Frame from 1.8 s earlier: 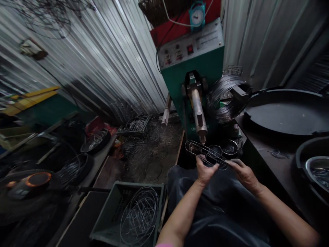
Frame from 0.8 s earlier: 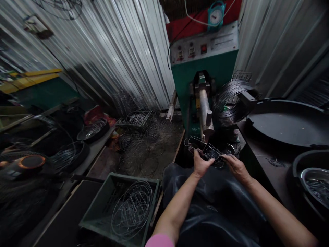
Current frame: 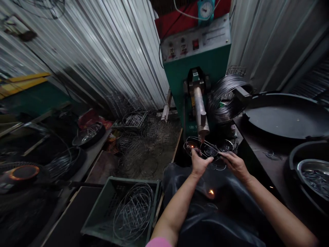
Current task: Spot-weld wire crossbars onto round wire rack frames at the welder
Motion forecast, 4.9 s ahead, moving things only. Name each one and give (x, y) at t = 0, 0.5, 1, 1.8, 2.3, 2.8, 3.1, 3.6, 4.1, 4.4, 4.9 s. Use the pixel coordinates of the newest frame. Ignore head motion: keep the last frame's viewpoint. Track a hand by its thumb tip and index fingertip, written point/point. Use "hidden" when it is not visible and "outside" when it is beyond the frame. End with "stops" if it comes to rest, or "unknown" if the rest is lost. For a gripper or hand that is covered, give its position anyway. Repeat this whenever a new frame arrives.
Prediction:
round wire rack frame: (206, 153) (206, 154) (205, 152) (209, 155) (208, 154) (208, 154) (210, 159) (205, 154) (206, 152) stops
left hand: (212, 158)/(201, 152) (202, 151)/(193, 149) (199, 146)/(192, 146) (214, 165)/(203, 155) (218, 167)/(210, 161) (218, 167)/(211, 162) (218, 167)/(210, 164) (209, 157)/(204, 156) (209, 155)/(205, 155) (200, 151)/(199, 152) (195, 147)/(199, 150)
right hand: (222, 159)/(217, 154) (219, 156)/(216, 155) (213, 149)/(211, 150) (225, 169)/(225, 166) (226, 166)/(225, 164) (228, 169)/(225, 167) (230, 176)/(225, 171) (220, 162)/(217, 159) (224, 164)/(222, 159) (218, 157)/(215, 156) (213, 148)/(210, 148)

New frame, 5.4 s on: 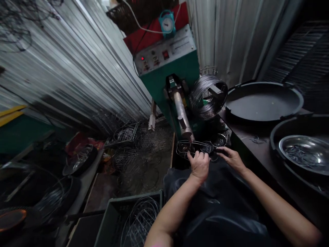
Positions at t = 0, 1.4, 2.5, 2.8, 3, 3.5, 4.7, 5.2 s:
round wire rack frame: (198, 151) (194, 177) (195, 180) (196, 181) (196, 180) (198, 179) (206, 183) (210, 186)
left hand: (212, 157)/(211, 159) (181, 164)/(181, 167) (184, 162)/(184, 164) (187, 165)/(186, 168) (190, 169)/(190, 170) (206, 175)/(204, 175) (224, 198)/(215, 176) (228, 199)/(217, 185)
right hand: (217, 152)/(215, 149) (193, 164)/(193, 161) (195, 165)/(193, 162) (201, 167)/(194, 161) (205, 167)/(201, 168) (221, 176)/(221, 179) (224, 182)/(226, 187) (228, 183)/(232, 189)

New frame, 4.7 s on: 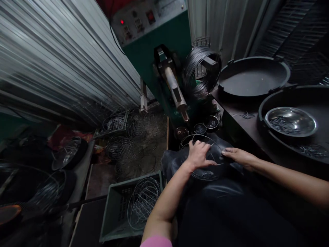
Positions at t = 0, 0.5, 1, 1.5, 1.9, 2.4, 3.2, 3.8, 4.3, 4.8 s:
round wire rack frame: (203, 155) (206, 157) (208, 155) (207, 155) (207, 154) (200, 145) (191, 131) (192, 130) (192, 131) (190, 140)
left hand: (219, 165)/(211, 148) (223, 165)/(213, 156) (226, 165)/(216, 155) (225, 165)/(214, 155) (225, 163)/(214, 155) (215, 152)/(203, 149) (206, 139)/(202, 137) (199, 141)/(190, 135) (203, 142)/(200, 139) (203, 148)/(202, 148)
right hand: (219, 152)/(221, 156) (223, 152)/(226, 157) (228, 142)/(233, 148) (229, 142)/(230, 146) (228, 139)/(229, 141) (222, 152)/(215, 148) (202, 130)/(201, 129) (200, 129)/(201, 129) (200, 131)/(199, 130) (196, 138)/(198, 138)

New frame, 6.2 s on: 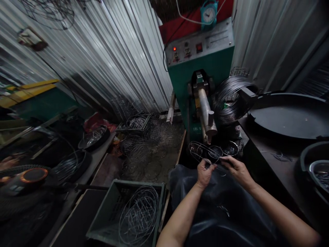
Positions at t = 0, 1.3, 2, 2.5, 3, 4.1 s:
left hand: (216, 164)/(212, 164) (223, 163)/(218, 163) (210, 153)/(207, 155) (209, 150)/(206, 152) (199, 148)/(199, 152) (205, 151)/(197, 151)
right hand: (222, 161)/(219, 158) (230, 163)/(228, 162) (223, 155)/(224, 157) (221, 151)/(222, 154) (226, 154)/(225, 153) (221, 153)/(220, 155)

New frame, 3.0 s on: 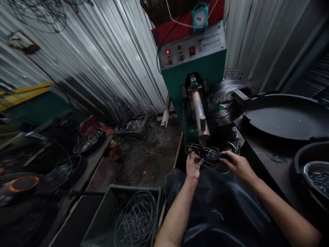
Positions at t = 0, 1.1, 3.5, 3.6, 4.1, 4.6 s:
round wire rack frame: (208, 158) (207, 161) (198, 159) (198, 158) (198, 158) (195, 154)
left hand: (194, 152)/(195, 156) (199, 156)/(192, 155) (207, 165)/(187, 149) (207, 164)/(188, 149) (208, 164)/(189, 147) (205, 163)/(186, 145)
right hand: (220, 159)/(220, 157) (215, 157)/(215, 159) (213, 163)/(212, 162) (213, 163)/(212, 162) (214, 164)/(212, 163) (217, 159)/(215, 159)

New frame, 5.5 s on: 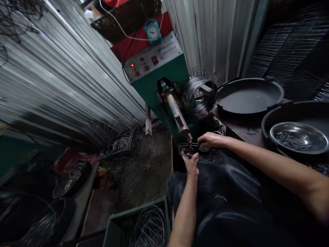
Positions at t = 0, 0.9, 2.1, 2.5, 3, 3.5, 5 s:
round wire rack frame: (200, 152) (192, 153) (194, 149) (195, 149) (194, 165) (199, 178) (196, 154)
left hand: (196, 153)/(183, 149) (196, 154)/(179, 150) (191, 149)/(179, 148) (187, 153)/(184, 153) (187, 170)/(186, 168) (198, 187)/(196, 180) (190, 160)/(189, 149)
right hand: (201, 147)/(199, 148) (201, 148)/(201, 149) (201, 142)/(201, 141) (204, 143)/(200, 141) (207, 158)/(201, 155) (211, 167)/(204, 166) (199, 144)/(198, 143)

